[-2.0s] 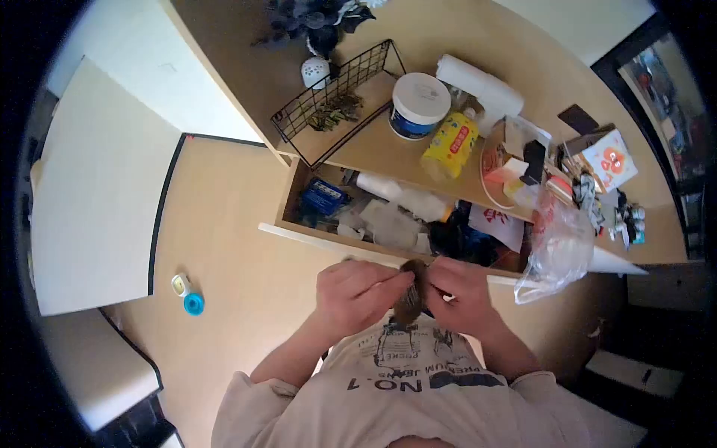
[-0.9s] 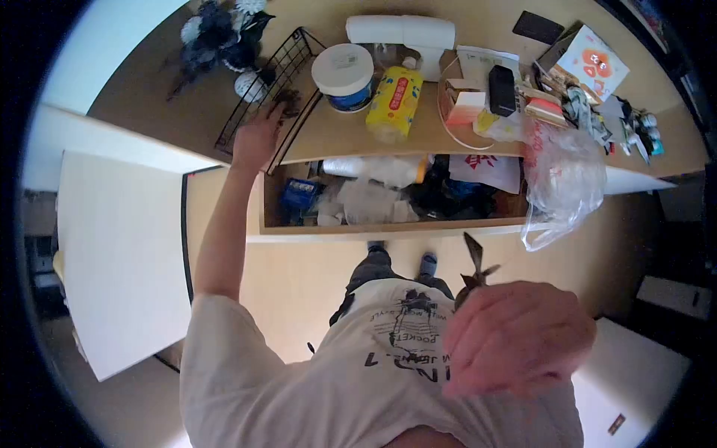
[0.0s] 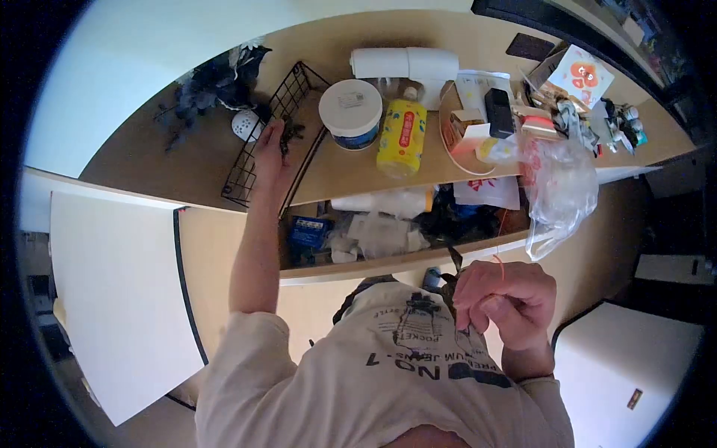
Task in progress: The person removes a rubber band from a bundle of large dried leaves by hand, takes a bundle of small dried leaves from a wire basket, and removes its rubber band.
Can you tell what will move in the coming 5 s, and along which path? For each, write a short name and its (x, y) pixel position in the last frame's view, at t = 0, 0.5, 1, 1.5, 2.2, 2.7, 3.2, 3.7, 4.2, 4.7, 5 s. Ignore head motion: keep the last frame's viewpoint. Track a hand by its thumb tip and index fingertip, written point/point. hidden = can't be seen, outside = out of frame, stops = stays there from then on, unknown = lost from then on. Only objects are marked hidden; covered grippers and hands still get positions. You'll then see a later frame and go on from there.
bundle of large dried leaves: (451, 282) (480, 279) (559, 300) (532, 277) (472, 296) (469, 312) (512, 345) (491, 367) (470, 387) (448, 405) (453, 410)
bundle of small dried leaves: (285, 134) (355, 210) (414, 256) (502, 323) (288, 134) (348, 241) (456, 350) (457, 378) (425, 389) (395, 388) (394, 405)
thin red band: (500, 267) (576, 265) (617, 262) (595, 247) hidden hidden (485, 358) (481, 390) (434, 398) (452, 384) (464, 374)
left hand: (277, 128)/(283, 123) (343, 188)/(362, 182) (571, 331)/(618, 335) (472, 293)/(514, 301) (292, 142)/(282, 142) (329, 225)/(339, 218) (445, 356)/(457, 319) (446, 391)/(452, 362) (409, 400)/(415, 375) (379, 393)/(382, 389) (381, 404)/(394, 412)
right hand: (477, 303)/(459, 300) (525, 271)/(506, 276) (607, 287)/(585, 294) (586, 274)/(565, 283) (530, 287)/(507, 295) (484, 301)/(470, 305) (486, 364)/(488, 351) (485, 388)/(487, 382) (448, 398)/(448, 391) (423, 405)/(420, 398) (426, 410)/(423, 405)

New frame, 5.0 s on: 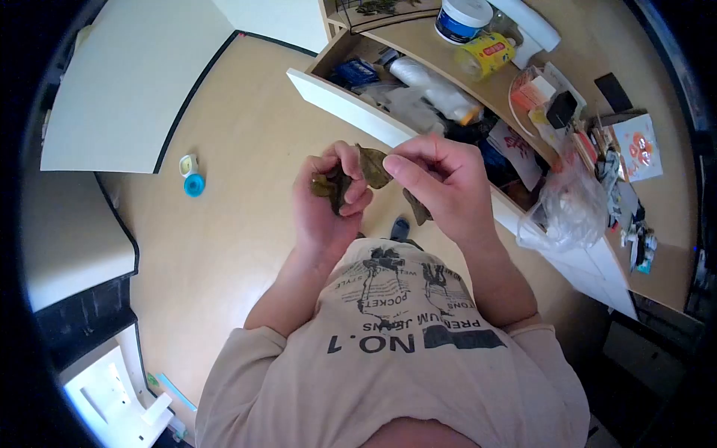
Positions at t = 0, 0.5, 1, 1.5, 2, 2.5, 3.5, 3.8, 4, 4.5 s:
bundle of large dried leaves: (417, 206) (460, 218) (473, 249) (476, 262) (506, 252) hidden hidden hidden hidden hidden
bundle of small dried leaves: (334, 187) (374, 195) (392, 211) (374, 237) (353, 248) (342, 255) (362, 282) (362, 282) (364, 280) (377, 286)
thin red band: (462, 160) (496, 150) (515, 171) (469, 200) (436, 239) (426, 239) (433, 241) (434, 239) (439, 242) (445, 244)
small dried leaf: (374, 167) (437, 166) (452, 194) (420, 206) (405, 214) (401, 217) (423, 227) (427, 230) (430, 230) (438, 235)
left hand: (332, 150)/(339, 167) (366, 146)/(380, 182) (396, 175)/(418, 184) (412, 213)/(409, 208) (398, 222)/(398, 211) (391, 224)/(390, 213) (407, 236)/(412, 228) (410, 237)/(416, 227) (413, 239)/(418, 228) (421, 243)/(436, 224)
right hand: (394, 164)/(389, 166) (457, 166)/(445, 166) (469, 195)/(458, 195) (475, 222)/(467, 219) (440, 263)/(451, 237) (440, 256)/(452, 229) (436, 257)/(455, 274) (439, 259)/(455, 270) (442, 259)/(462, 268) (443, 259)/(467, 273)

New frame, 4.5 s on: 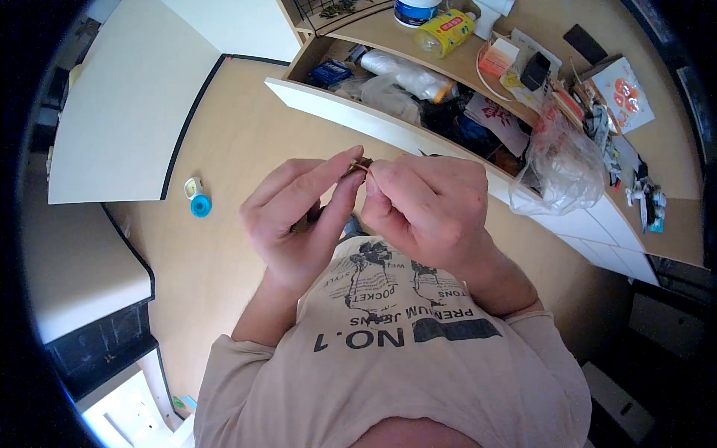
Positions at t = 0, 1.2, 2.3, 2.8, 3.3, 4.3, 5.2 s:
bundle of large dried leaves: hidden hidden (437, 176) (413, 179) (406, 181) (389, 185) (433, 164)
bundle of small dried leaves: (308, 217) (306, 211) (286, 188) (269, 164) (332, 172) (293, 182) (291, 205)
thin red band: (364, 168) hidden (364, 165) (358, 148) hidden hidden (371, 179)
small dried leaf: (361, 164) (363, 174) (376, 174) (394, 182) hidden hidden hidden
small dried leaf: hidden hidden hidden hidden hidden (354, 147) (353, 169)
left hand: (350, 177)/(350, 150) (360, 187)/(363, 160) (350, 160)/(344, 153) (326, 131)/(321, 127) (321, 128)/(341, 125) (327, 156)/(330, 145) (353, 175)/(345, 159)
right hand: (369, 185)/(395, 195) (376, 194)/(397, 194) (411, 183)/(401, 170) (402, 178)/(392, 161) (350, 161)/(361, 170) (370, 147)/(373, 151) (405, 196)/(397, 158)

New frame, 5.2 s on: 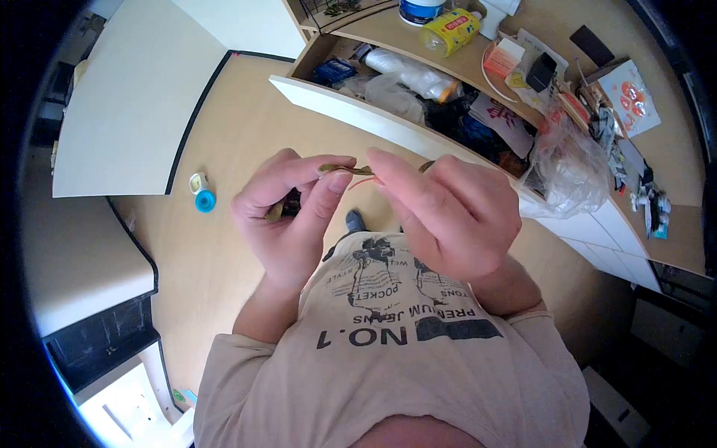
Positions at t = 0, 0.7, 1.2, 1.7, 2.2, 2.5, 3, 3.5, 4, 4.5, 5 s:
bundle of large dried leaves: (427, 167) (436, 171) (439, 171) hidden hidden hidden hidden hidden hidden (438, 193) (450, 199)
bundle of small dried leaves: (285, 206) (292, 209) (293, 225) (291, 228) (273, 219) (280, 221) (280, 235) (280, 238) (279, 226) (276, 227) (253, 191)
thin red band: (363, 181) (363, 181) (371, 189) (366, 195) (374, 197) (366, 197) (362, 201) (359, 201) (356, 200) (372, 189) (379, 159)
small dried leaf: (347, 170) (374, 176) (374, 175) (365, 188) (352, 186) (359, 193) (359, 197) (345, 205) (354, 202) (381, 209) (417, 178)
left hand: (347, 176)/(339, 161) (361, 189)/(348, 173) (359, 188)/(351, 167) (360, 200)/(347, 177) (349, 198)/(329, 178) (354, 203)/(336, 184) (352, 205)/(338, 185) (350, 210)/(340, 189) (343, 207)/(341, 188) (351, 190)/(344, 179) (324, 146)/(317, 136)
right hand: (398, 198)/(389, 161) (405, 223)/(396, 182) (394, 219)/(393, 186) (384, 206)/(384, 196) (394, 211)/(398, 197) (389, 201)/(395, 194) (387, 207)/(394, 199) (373, 210)/(384, 198) (388, 210)/(388, 198) (404, 209)/(394, 191) (447, 149)/(434, 129)

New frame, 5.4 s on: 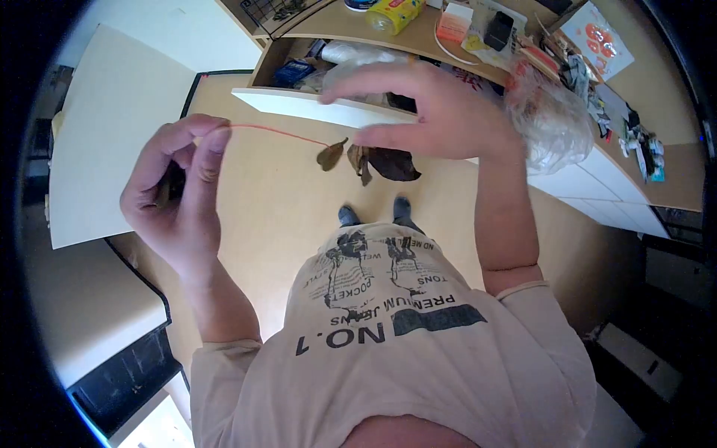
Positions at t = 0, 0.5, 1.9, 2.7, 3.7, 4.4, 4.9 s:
bundle of large dried leaves: (383, 164) (369, 154) hidden (358, 158) (357, 162) hidden hidden
bundle of small dried leaves: (170, 185) (172, 183) (315, 166) (308, 173) (271, 166) (259, 172) (261, 189)
thin red band: (280, 132) (279, 132) hidden hidden hidden hidden (307, 144)
left hand: (220, 126)/(210, 119) (224, 133)/(215, 126) (300, 145)/(324, 123) (307, 140)/(317, 139) (289, 133)/(307, 131) (290, 139)/(289, 127) (301, 151)/(293, 132)
right hand: (360, 143)/(337, 112) (357, 152)/(340, 135) (322, 142)/(323, 134) (319, 127)/(321, 121) (318, 123)/(319, 124) (324, 148)/(328, 134) (316, 160)/(337, 158)

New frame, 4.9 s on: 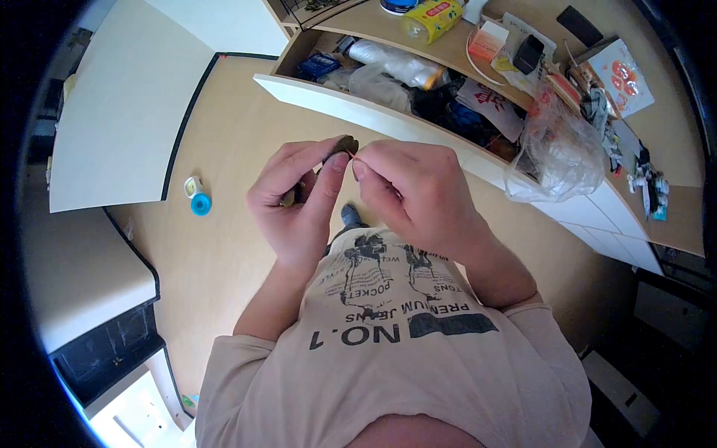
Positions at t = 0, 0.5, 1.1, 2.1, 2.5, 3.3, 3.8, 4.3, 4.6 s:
bundle of large dried leaves: hidden hidden hidden (412, 173) (404, 153) hidden hidden (398, 186) (391, 178)
bundle of small dried leaves: (295, 195) (300, 208) (309, 212) (280, 176) (252, 154) (321, 163) (326, 173) (335, 186) hidden
thin red band: (351, 156) hidden hidden hidden (352, 133) (339, 156) (347, 136) hidden hidden
small dried leaf: (343, 149) (355, 153) hidden (384, 156) (386, 147) hidden hidden hidden hidden
left hand: (340, 160)/(336, 140) (345, 167)/(347, 147) (349, 166)/(351, 145) (354, 155)/(346, 143) (331, 125)/(323, 117) (293, 132)/(339, 106) (303, 138)/(349, 109) (334, 145)/(342, 138) (334, 148)/(341, 149)
right hand: (358, 173)/(379, 174) (361, 172)/(383, 176) (366, 171)/(388, 173) (383, 172)/(379, 160) (389, 166)/(385, 155) (347, 167)/(353, 148) (345, 156)/(352, 145) (361, 131)/(361, 130) (370, 137)/(371, 135)

